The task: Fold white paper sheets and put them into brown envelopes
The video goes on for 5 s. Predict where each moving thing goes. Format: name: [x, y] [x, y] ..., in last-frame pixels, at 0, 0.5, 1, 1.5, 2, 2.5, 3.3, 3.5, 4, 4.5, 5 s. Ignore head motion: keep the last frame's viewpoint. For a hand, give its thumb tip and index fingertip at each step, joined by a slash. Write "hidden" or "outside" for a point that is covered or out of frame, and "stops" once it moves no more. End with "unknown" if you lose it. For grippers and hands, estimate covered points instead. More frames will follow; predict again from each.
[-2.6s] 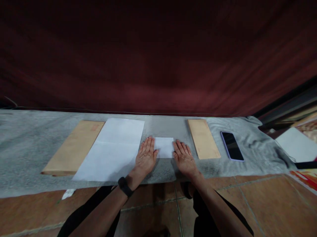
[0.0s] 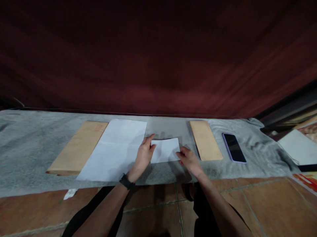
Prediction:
left hand: [154, 146]/[155, 135] [158, 147]/[159, 139] [162, 163]/[163, 150] [159, 162]/[156, 148] [163, 155]/[166, 143] [160, 153]/[157, 142] [161, 154]/[158, 142] [159, 153]/[156, 142] [168, 172]/[166, 155] [163, 170]/[163, 154] [159, 166]/[158, 151]
right hand: [177, 154]/[178, 157] [178, 153]/[180, 152] [161, 163]/[162, 148] [173, 162]/[176, 149] [164, 153]/[164, 142] [170, 153]/[174, 141] [165, 166]/[167, 152] [170, 165]/[173, 151] [172, 166]/[176, 151] [168, 166]/[171, 151] [171, 165]/[175, 151]

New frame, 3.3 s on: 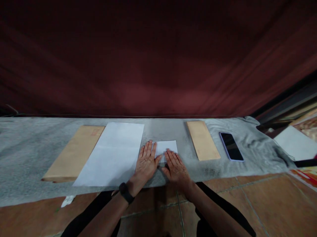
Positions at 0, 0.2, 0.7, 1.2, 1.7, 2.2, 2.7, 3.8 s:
left hand: [160, 156]/[156, 144] [157, 155]/[154, 144] [167, 173]/[164, 156] [162, 172]/[162, 156] [158, 168]/[156, 153] [159, 157]/[162, 144] [158, 156]/[155, 144] [158, 155]/[154, 143]
right hand: [164, 168]/[165, 153] [169, 167]/[171, 152] [170, 167]/[174, 152] [167, 168]/[169, 153] [169, 166]/[173, 152] [162, 156]/[164, 145] [168, 155]/[172, 143] [175, 151]/[177, 143]

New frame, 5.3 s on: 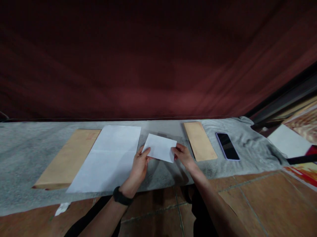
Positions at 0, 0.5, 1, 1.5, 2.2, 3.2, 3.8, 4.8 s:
small folded white paper: [160, 147] [160, 154] stops
left hand: [153, 149]/[151, 145] [149, 155]/[148, 146] [162, 162]/[163, 150] [165, 164]/[162, 150] [155, 157]/[153, 145] [156, 155]/[153, 144] [174, 172]/[177, 160] [164, 156]/[165, 146]
right hand: [171, 149]/[169, 150] [173, 150]/[174, 143] [164, 162]/[161, 149] [167, 161]/[167, 148] [172, 159]/[173, 147] [169, 159]/[172, 147] [177, 153]/[171, 147] [165, 167]/[168, 152]

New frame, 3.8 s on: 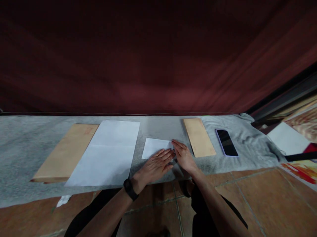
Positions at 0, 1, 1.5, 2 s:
left hand: [172, 167]/[175, 156] [163, 152]/[164, 141] [155, 149]/[155, 138] [154, 152]/[153, 140]
right hand: [176, 149]/[170, 143] [164, 162]/[167, 148] [166, 171]/[165, 156] [173, 169]/[169, 157]

